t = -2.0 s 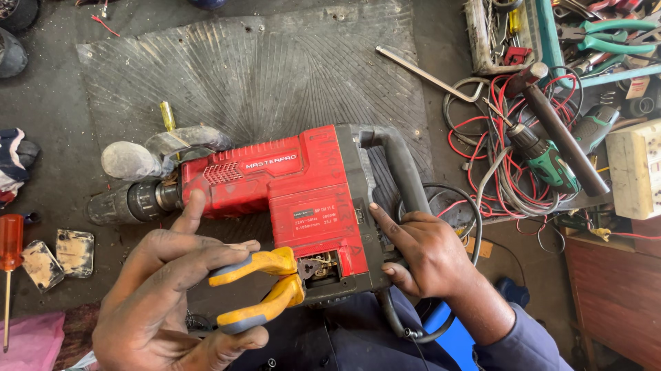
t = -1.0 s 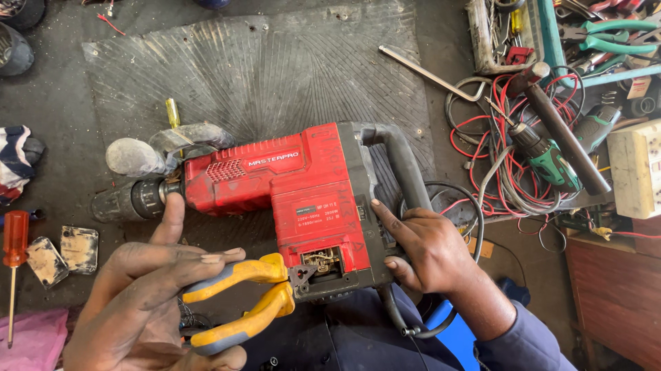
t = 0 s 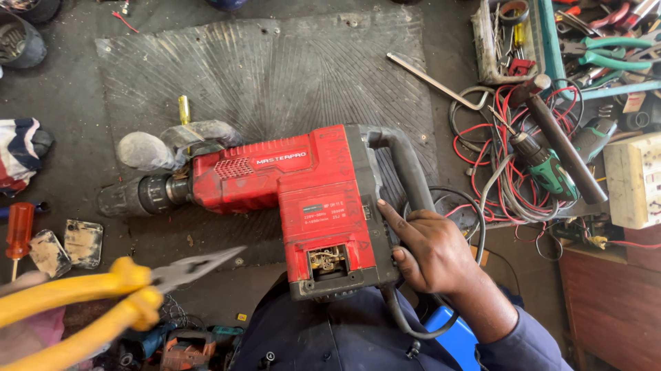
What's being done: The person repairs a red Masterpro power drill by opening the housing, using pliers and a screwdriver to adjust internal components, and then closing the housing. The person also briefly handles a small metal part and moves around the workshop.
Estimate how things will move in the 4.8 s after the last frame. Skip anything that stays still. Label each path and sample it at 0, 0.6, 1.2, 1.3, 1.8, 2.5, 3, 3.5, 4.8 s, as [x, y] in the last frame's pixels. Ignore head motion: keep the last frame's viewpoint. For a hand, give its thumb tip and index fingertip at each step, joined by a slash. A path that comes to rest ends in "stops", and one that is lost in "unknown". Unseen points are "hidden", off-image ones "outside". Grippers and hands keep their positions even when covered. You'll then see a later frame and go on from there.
red Masterpro power drill: [308, 188] [273, 189] [276, 172] [278, 174] [286, 190] [289, 206] stops
yellow-handled needle-nose pliers: [139, 292] [132, 275] [204, 265] [213, 269] outside outside [293, 366] [293, 367] outside
left hand: [132, 329]/[100, 278] [78, 304]/[63, 280] [215, 298]/[177, 268] [232, 305]/[195, 283] outside/[286, 346] outside outside outside outside
right hand: [393, 252]/[387, 199] [360, 254]/[357, 201] [374, 209]/[365, 171] [379, 212]/[367, 176] [391, 260]/[380, 215] [384, 289]/[376, 248] [386, 289]/[378, 247] [388, 288]/[381, 246] [377, 290]/[370, 247]

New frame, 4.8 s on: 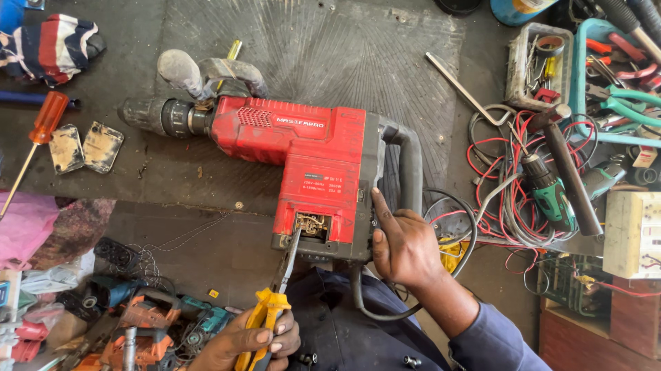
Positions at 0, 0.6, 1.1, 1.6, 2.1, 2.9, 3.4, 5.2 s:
yellow-handled needle-nose pliers: [273, 300] [270, 299] [274, 293] [287, 294] [305, 294] [326, 296] [314, 296] hidden
left hand: [266, 337]/[279, 327] [267, 335]/[279, 325] [271, 329]/[283, 317] [299, 327]/[302, 319] [327, 321]/[321, 316] [337, 321]/[336, 312] [317, 325]/[322, 314] unknown
right hand: [375, 230]/[378, 189] [373, 232]/[376, 192] [372, 229]/[373, 190] [371, 231]/[375, 191] [397, 233]/[395, 203] [429, 226]/[432, 216] [413, 254]/[414, 237] outside

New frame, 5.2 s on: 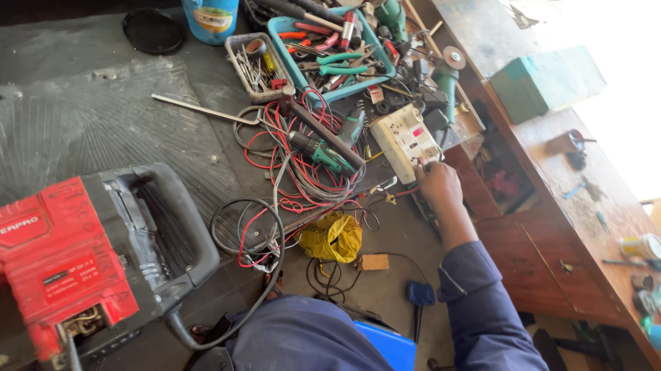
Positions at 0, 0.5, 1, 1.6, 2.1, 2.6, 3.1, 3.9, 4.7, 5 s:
red power lead with yellow tape: [393, 197] [410, 191] [356, 155] [283, 106] stops
right hand: [414, 162]/[425, 170] [439, 147]/[437, 154] unknown

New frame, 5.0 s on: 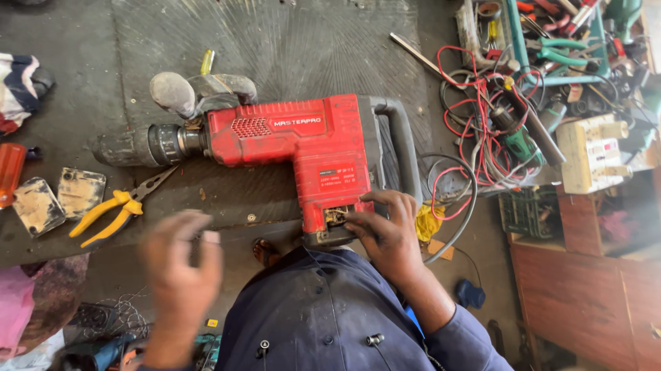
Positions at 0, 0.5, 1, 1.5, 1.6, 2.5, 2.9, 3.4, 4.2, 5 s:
left hand: [212, 231]/[203, 215] [346, 214]/[343, 195] [358, 205]/[353, 192] [361, 203]/[355, 196] [360, 202]/[354, 195] [354, 196]/[353, 187] [353, 196]/[354, 183] [352, 195]/[353, 183] [350, 194]/[347, 181] [351, 208]/[344, 204]
right hand: [349, 228]/[352, 216] [375, 224]/[376, 214] [373, 207]/[377, 168] [369, 203]/[374, 173] [368, 201]/[374, 174] [367, 197]/[371, 175] [368, 197]/[372, 176] [367, 197]/[371, 175] [374, 194]/[371, 177] [379, 199]/[373, 188]

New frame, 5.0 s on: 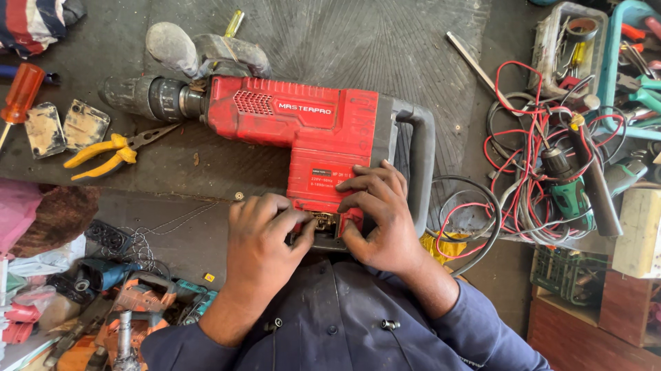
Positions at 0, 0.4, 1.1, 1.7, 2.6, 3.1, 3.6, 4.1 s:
left hand: [313, 225]/[304, 219] [317, 223]/[309, 218] [315, 231]/[292, 214] [317, 221]/[283, 179] [273, 234]/[268, 225] [263, 238]/[259, 224] [280, 244]/[282, 235] [304, 235]/[301, 225]
right hand: [350, 224]/[344, 210] [331, 232]/[338, 217] [335, 228]/[338, 223] [328, 224]/[336, 222] [299, 240]/[300, 222] [277, 241]/[280, 227] [357, 267]/[367, 257] [511, 227]/[525, 219]

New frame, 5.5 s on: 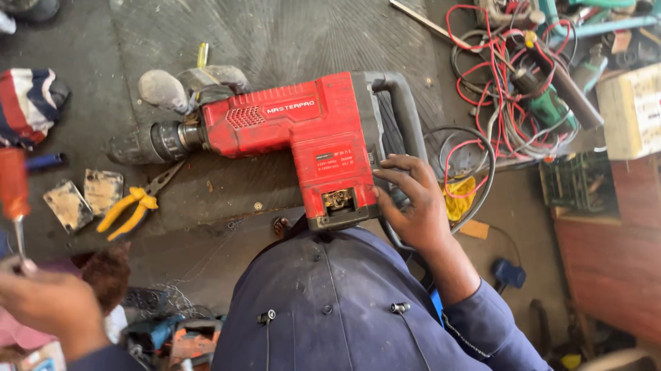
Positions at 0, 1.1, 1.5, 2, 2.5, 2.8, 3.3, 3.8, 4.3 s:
orange-handled screwdriver: hidden [230, 237] [286, 257] [292, 264] [282, 238] [262, 252] [294, 210] [372, 192] [392, 156]
right hand: [377, 193]/[379, 173] [392, 174]/[385, 170] [395, 179]/[390, 175] [397, 182]/[391, 177] [397, 183]/[392, 176] [395, 181]/[390, 175] [412, 180]/[394, 149] [450, 150]/[404, 194] [453, 80]/[396, 154]

